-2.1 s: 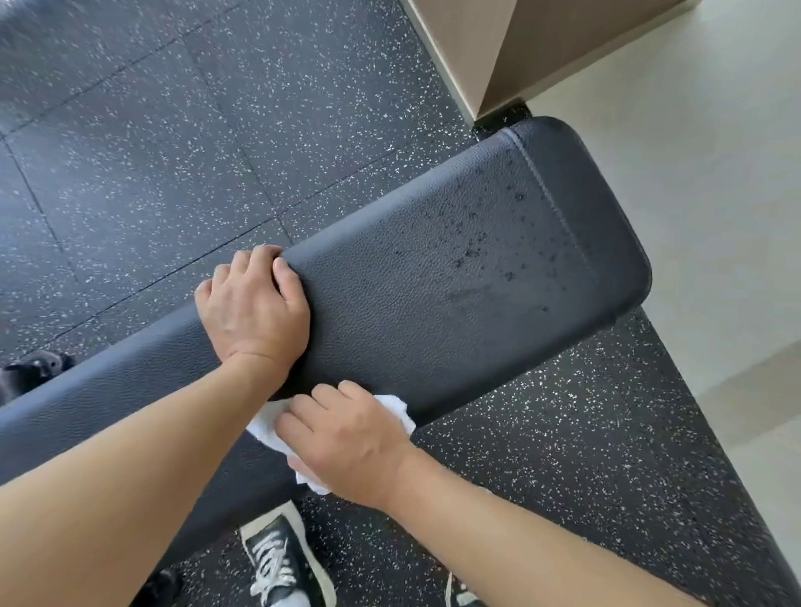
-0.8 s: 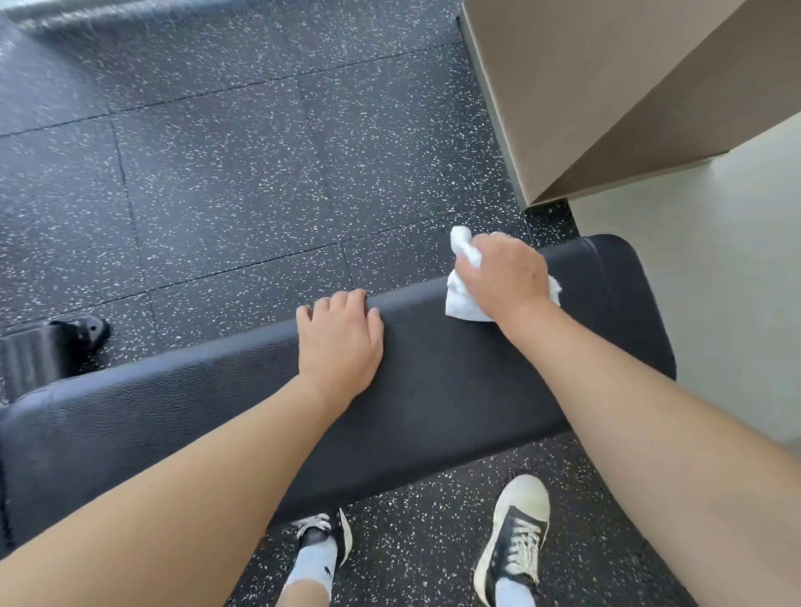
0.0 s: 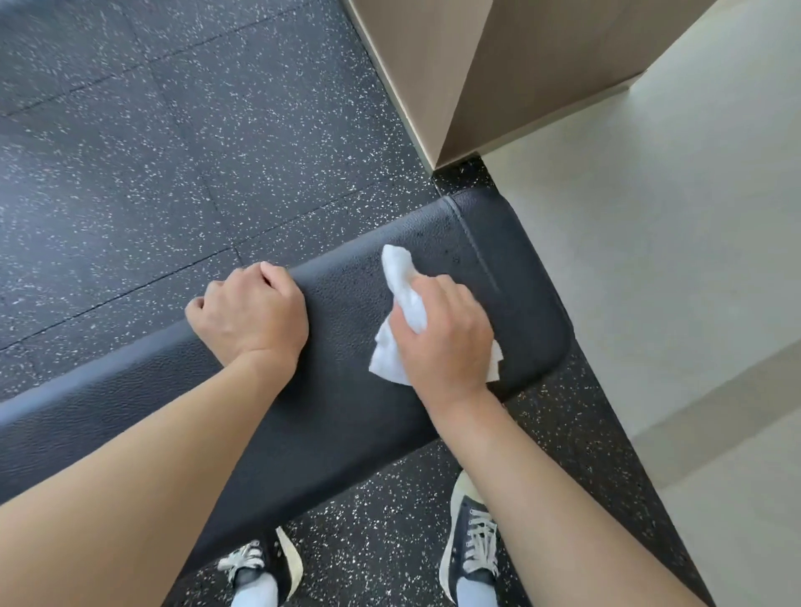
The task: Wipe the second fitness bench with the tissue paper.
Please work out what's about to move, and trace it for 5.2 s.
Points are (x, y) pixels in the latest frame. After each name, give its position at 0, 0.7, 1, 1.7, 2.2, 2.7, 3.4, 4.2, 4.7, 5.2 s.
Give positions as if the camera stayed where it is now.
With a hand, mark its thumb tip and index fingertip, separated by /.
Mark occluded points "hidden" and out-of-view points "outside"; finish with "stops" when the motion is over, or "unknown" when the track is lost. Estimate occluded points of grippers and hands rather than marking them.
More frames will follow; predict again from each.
white tissue paper: (411, 325) (414, 360) (312, 237) (316, 260) (500, 360) (372, 216) (365, 252) (522, 334) (453, 205) (510, 261)
left hand: (257, 272)/(276, 313) (261, 269)/(277, 295) (261, 271)/(280, 290) (253, 275)/(282, 292) (254, 270)/(276, 284) (255, 270)/(275, 292) (288, 265)/(286, 286) (359, 231)/(362, 264) (358, 229)/(366, 256) (364, 230)/(367, 244)
right hand: (405, 303)/(418, 306) (406, 329)/(406, 326) (288, 209)/(311, 215) (301, 236)/(318, 245) (496, 336)/(503, 327) (359, 188)/(373, 191) (354, 227)/(372, 231) (525, 309)/(536, 316) (450, 180)/(465, 178) (509, 238)/(512, 239)

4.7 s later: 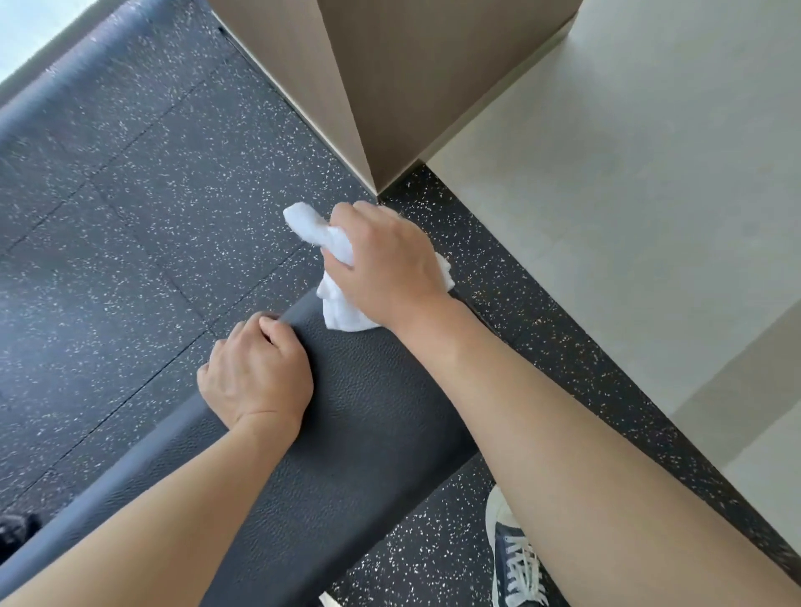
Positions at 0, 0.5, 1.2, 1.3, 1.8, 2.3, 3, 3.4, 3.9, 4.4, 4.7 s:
white tissue paper: (348, 270) (424, 315) (443, 283) (448, 300) (462, 304) (447, 277) (500, 413) (422, 501) (466, 467) (501, 413) (420, 496)
left hand: (257, 325)/(282, 344) (264, 324)/(286, 326) (261, 323)/(285, 326) (263, 322)/(286, 325) (260, 322)/(281, 323) (263, 322)/(282, 326) (282, 326)/(275, 304) (330, 429)/(339, 366) stops
right hand: (336, 246)/(350, 239) (414, 292)/(424, 287) (428, 253)/(458, 270) (440, 269)/(467, 288) (454, 270)/(485, 292) (432, 245)/(466, 263) (530, 405)/(524, 412) (455, 489)/(447, 502) (496, 456)/(487, 468) (535, 412)/(526, 425) (451, 490)/(445, 506)

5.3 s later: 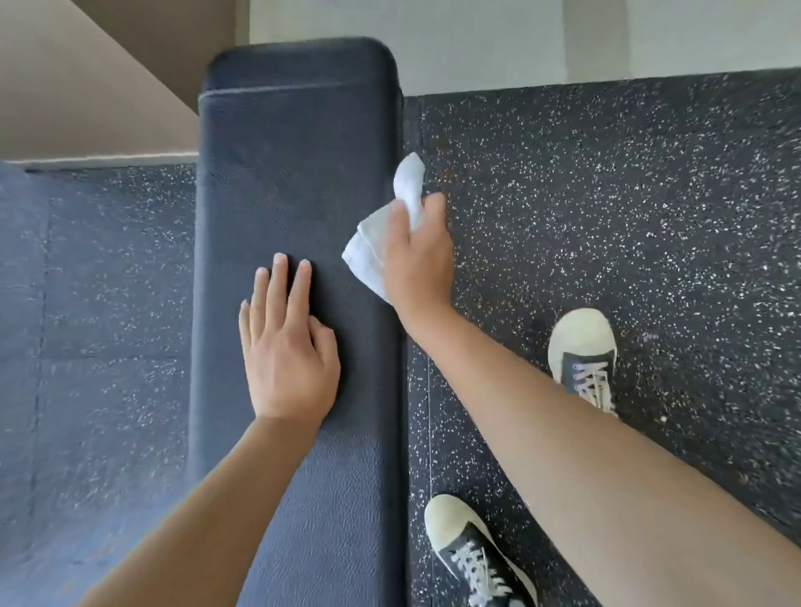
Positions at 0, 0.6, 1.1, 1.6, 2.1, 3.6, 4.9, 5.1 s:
white tissue paper: (386, 235) (390, 221) (387, 234) (391, 414) (388, 377) outside outside outside
left hand: (309, 323)/(301, 267) (315, 369)/(302, 308) (314, 370)/(300, 309) (313, 370)/(301, 310) (300, 379)/(298, 327) (311, 564)/(299, 496) outside outside
right hand: (404, 210)/(413, 227) (406, 199)/(416, 217) (402, 211)/(413, 227) (398, 388)/(411, 400) (401, 351)/(414, 363) outside outside outside

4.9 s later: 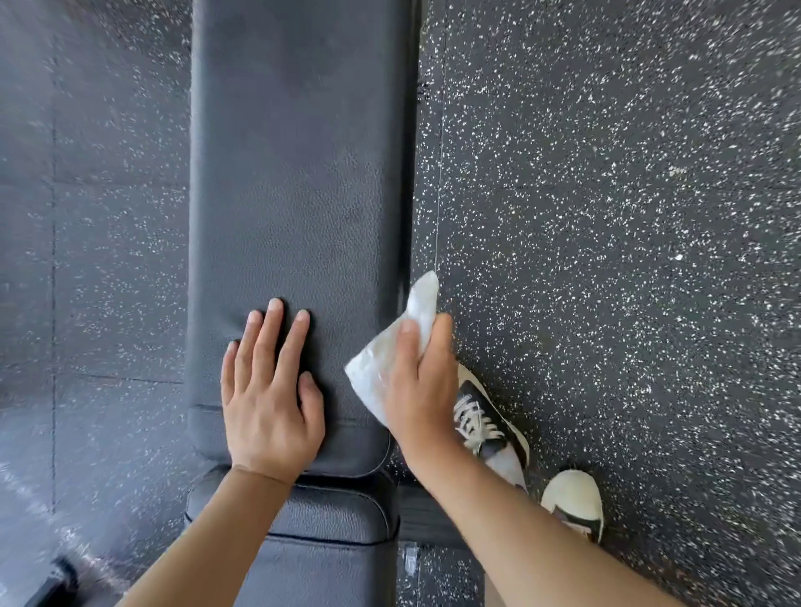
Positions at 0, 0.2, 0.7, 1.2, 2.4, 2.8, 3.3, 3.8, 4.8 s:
white tissue paper: (394, 350) (388, 423) (343, 238) (243, 136) (192, 379) (207, 217) (195, 377) (192, 432) (185, 275)
left hand: (303, 373)/(297, 313) (303, 376)/(296, 315) (304, 378)/(295, 318) (306, 378)/(296, 317) (213, 440)/(218, 413) (182, 428)/(209, 421) (170, 457)/(213, 442) (183, 477)/(198, 467) (176, 415)/(191, 401)
right hand: (413, 324)/(415, 344) (400, 391)/(408, 404) (331, 219)/(351, 204) (223, 116)/(239, 100) (162, 396)/(179, 364) (177, 212)/(192, 194) (166, 384)/(185, 362) (167, 444)/(180, 421) (153, 288)/(172, 252)

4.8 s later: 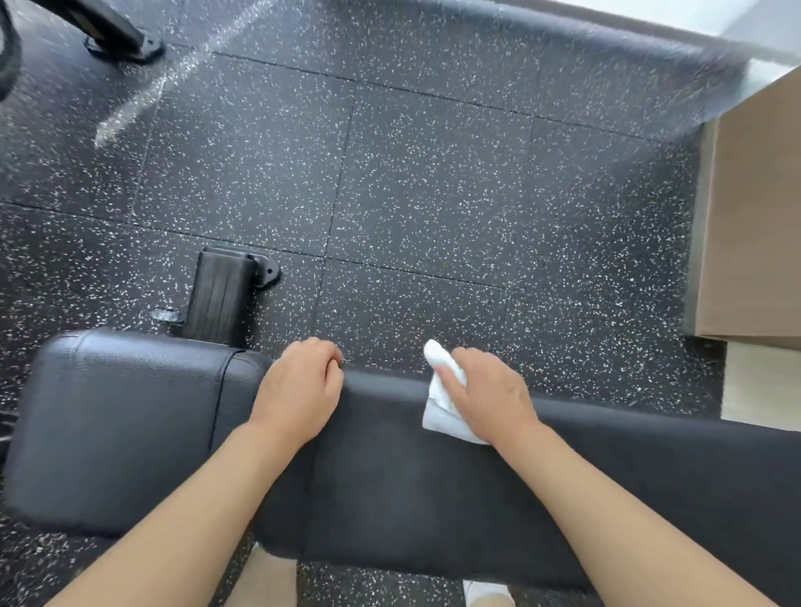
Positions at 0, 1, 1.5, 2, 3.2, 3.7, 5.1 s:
white tissue paper: (448, 395) (663, 423) (599, 418) (789, 440) outside (648, 483) outside
left hand: (329, 361)/(339, 365) (504, 378)/(496, 403) (555, 391)/(548, 413) (672, 401)/(655, 429) (674, 403)/(644, 409) (661, 422)/(641, 417) (683, 461)/(646, 456)
right hand: (440, 360)/(468, 386) (658, 389)/(685, 419) (606, 386)/(602, 396) (796, 416)/outside outside (652, 464)/(664, 469) outside

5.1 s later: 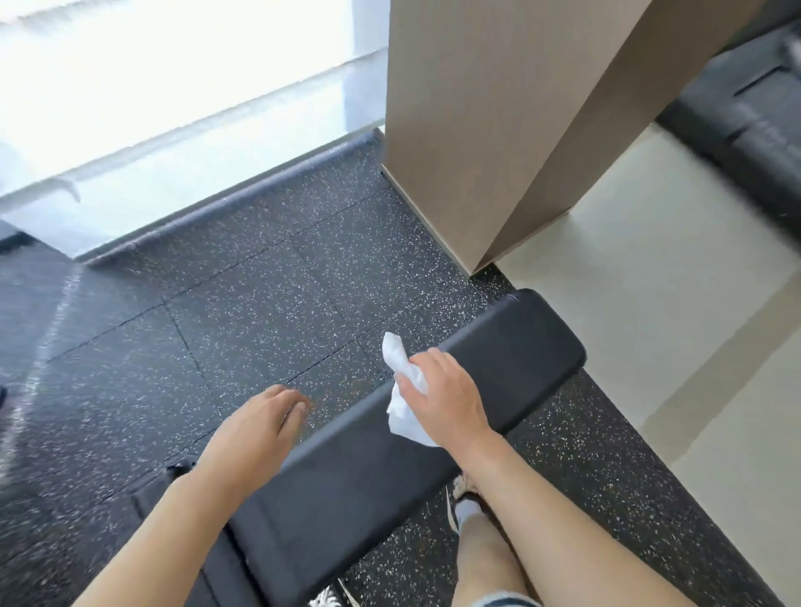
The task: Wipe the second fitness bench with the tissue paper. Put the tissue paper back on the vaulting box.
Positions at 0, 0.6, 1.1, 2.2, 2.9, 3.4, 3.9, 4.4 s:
white tissue paper: (408, 394) (352, 330) (363, 107) hidden hidden hidden hidden hidden
left hand: (299, 401)/(308, 404) (28, 348)/(53, 295) outside unknown
right hand: (402, 374)/(414, 374) (336, 274)/(368, 273) outside/(371, 27) unknown

